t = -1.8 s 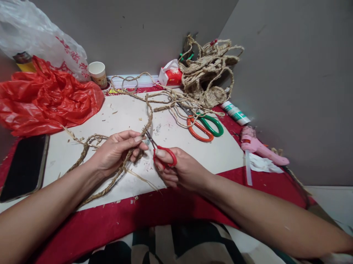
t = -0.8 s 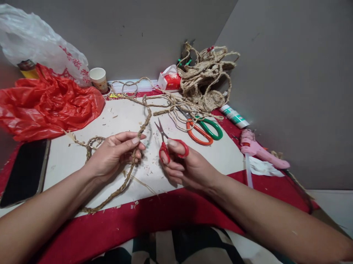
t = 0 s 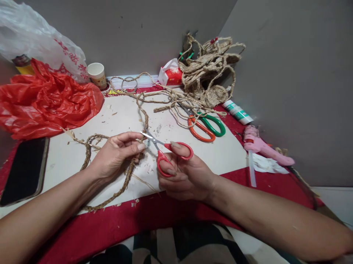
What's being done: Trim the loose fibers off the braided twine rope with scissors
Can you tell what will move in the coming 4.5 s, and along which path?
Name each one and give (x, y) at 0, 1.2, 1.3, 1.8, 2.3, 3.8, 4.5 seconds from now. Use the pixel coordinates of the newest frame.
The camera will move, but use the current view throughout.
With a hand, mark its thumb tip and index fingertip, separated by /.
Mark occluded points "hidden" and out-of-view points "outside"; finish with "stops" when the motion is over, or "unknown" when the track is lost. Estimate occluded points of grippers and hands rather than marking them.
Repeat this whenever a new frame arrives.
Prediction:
small red-handled scissors: (160, 147) (165, 145) (165, 145) (158, 149) (157, 154) stops
left hand: (146, 147)/(143, 139) (143, 143)/(141, 137) (141, 140)/(140, 137) (143, 143)/(145, 140) stops
right hand: (170, 144)/(174, 173) (171, 148)/(178, 172) (172, 148)/(175, 173) (166, 147)/(173, 170) (167, 151)/(174, 182) (166, 154)/(173, 179) (161, 155)/(176, 173)

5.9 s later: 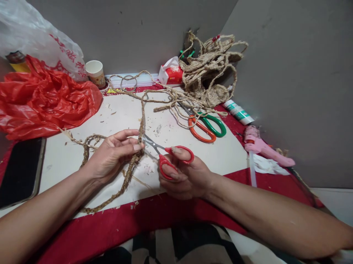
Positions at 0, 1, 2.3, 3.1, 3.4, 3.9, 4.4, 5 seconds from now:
small red-handled scissors: (160, 150) (186, 130) hidden (176, 138) (172, 152) (167, 156) stops
long braided twine rope: (140, 139) (150, 137) (182, 118) (152, 132) (156, 134) (158, 136) (155, 138) (157, 140)
left hand: (143, 147)/(140, 135) (153, 158)/(149, 134) (178, 143)/(168, 135) (150, 145)/(152, 134) (156, 146)/(156, 136) (160, 146)/(158, 138) (158, 144)/(154, 142) (158, 148)/(156, 143)
right hand: (171, 147)/(179, 176) (194, 125)/(177, 138) unknown

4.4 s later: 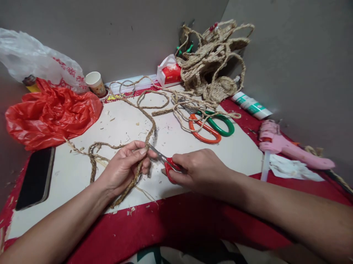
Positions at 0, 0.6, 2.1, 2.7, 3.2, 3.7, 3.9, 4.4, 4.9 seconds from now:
small red-handled scissors: (165, 161) (165, 161) (166, 162) (168, 165) (168, 164) (169, 163) (172, 158) (180, 150) (172, 158)
long braided twine rope: (146, 144) (147, 147) (146, 149) (148, 150) (148, 150) (150, 149) (153, 149) (148, 148) (153, 151)
left hand: (149, 151)/(146, 149) (149, 154)/(147, 150) (147, 152)/(143, 152) (150, 153)/(145, 154) (152, 155)/(146, 156) (154, 155)/(149, 156) (150, 153)/(151, 154) (149, 158)/(151, 146) (154, 161)/(155, 150)
right hand: (169, 168)/(180, 170) (168, 168)/(178, 167) (168, 167)/(176, 167) (170, 170)/(184, 172) (173, 168)/(187, 172) (173, 168)/(187, 174) (176, 167)/(192, 172) (182, 160)/(204, 164) (177, 166)/(188, 163)

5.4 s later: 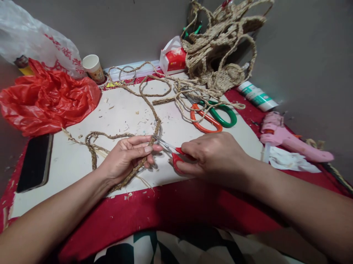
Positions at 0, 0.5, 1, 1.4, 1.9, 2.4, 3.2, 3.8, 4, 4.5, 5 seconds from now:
small red-handled scissors: (172, 151) (172, 147) (170, 147) (169, 149) (173, 146) (171, 150) (177, 145) (177, 144) (180, 138) (181, 145) (176, 141)
long braided twine rope: (153, 141) (149, 137) (151, 138) (151, 138) (150, 137) (154, 138) (148, 136) (153, 136) (149, 134) (142, 132) (146, 135)
left hand: (154, 149)/(155, 141) (149, 145)/(151, 135) (150, 148)/(154, 142) (155, 147)/(159, 143) (151, 143)/(159, 139) (156, 145)/(161, 146) (148, 143)/(160, 135) (156, 144)/(153, 146) (148, 144)/(150, 148) (142, 139)/(142, 136) (148, 142)/(147, 136)
right hand: (179, 158)/(193, 160) (177, 155)/(192, 157) (173, 154)/(187, 153) (173, 154)/(185, 156) (177, 154)/(193, 156) (176, 157)/(189, 156) (175, 159)/(202, 154) (171, 160)/(197, 158) (172, 154)/(200, 154) (179, 158)/(198, 166) (185, 137)/(193, 165)

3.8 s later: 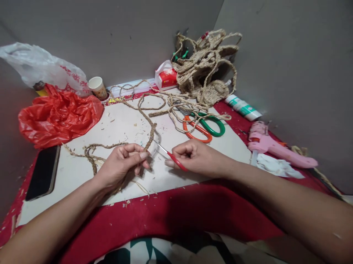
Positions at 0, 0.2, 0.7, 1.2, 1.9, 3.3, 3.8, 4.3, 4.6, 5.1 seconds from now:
small red-handled scissors: (168, 154) (170, 149) (171, 155) (166, 151) (165, 150) (167, 158) (166, 158) (162, 161) (164, 161) (160, 164)
long braided twine rope: (147, 147) (143, 146) (138, 143) (142, 146) (142, 147) (140, 152) (141, 153) (140, 155) stops
left hand: (150, 154)/(148, 156) (142, 154)/(145, 157) (138, 150)/(139, 147) (143, 152)/(143, 147) (142, 154)/(145, 144) (140, 158)/(143, 151) (141, 159)/(143, 152) (142, 161)/(144, 154) stops
right hand: (162, 168)/(186, 166) (163, 162)/(188, 162) (168, 166)/(187, 173) (172, 148)/(181, 172) (170, 146)/(182, 167) (174, 154)/(185, 177) (173, 153)/(186, 177) (170, 154)/(183, 180) (170, 153)/(184, 176) (166, 156)/(179, 180)

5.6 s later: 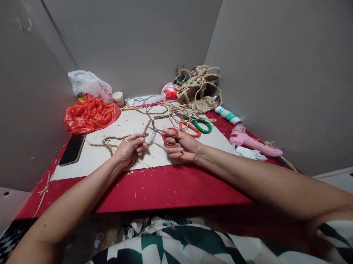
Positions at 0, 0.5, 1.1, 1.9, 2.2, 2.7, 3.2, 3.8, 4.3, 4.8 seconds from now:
small red-handled scissors: (163, 133) (158, 141) (161, 135) (161, 134) (158, 142) (158, 143) (158, 145) (161, 137) (159, 143) (158, 144)
right hand: (163, 131)/(175, 142) (161, 136)/(169, 152) (164, 133)/(174, 145) (163, 134)/(172, 145) (163, 140)/(170, 156) (162, 140)/(170, 155) (162, 143)/(170, 157) (164, 136)/(174, 148) (164, 140)/(171, 156) (163, 141)/(171, 158)

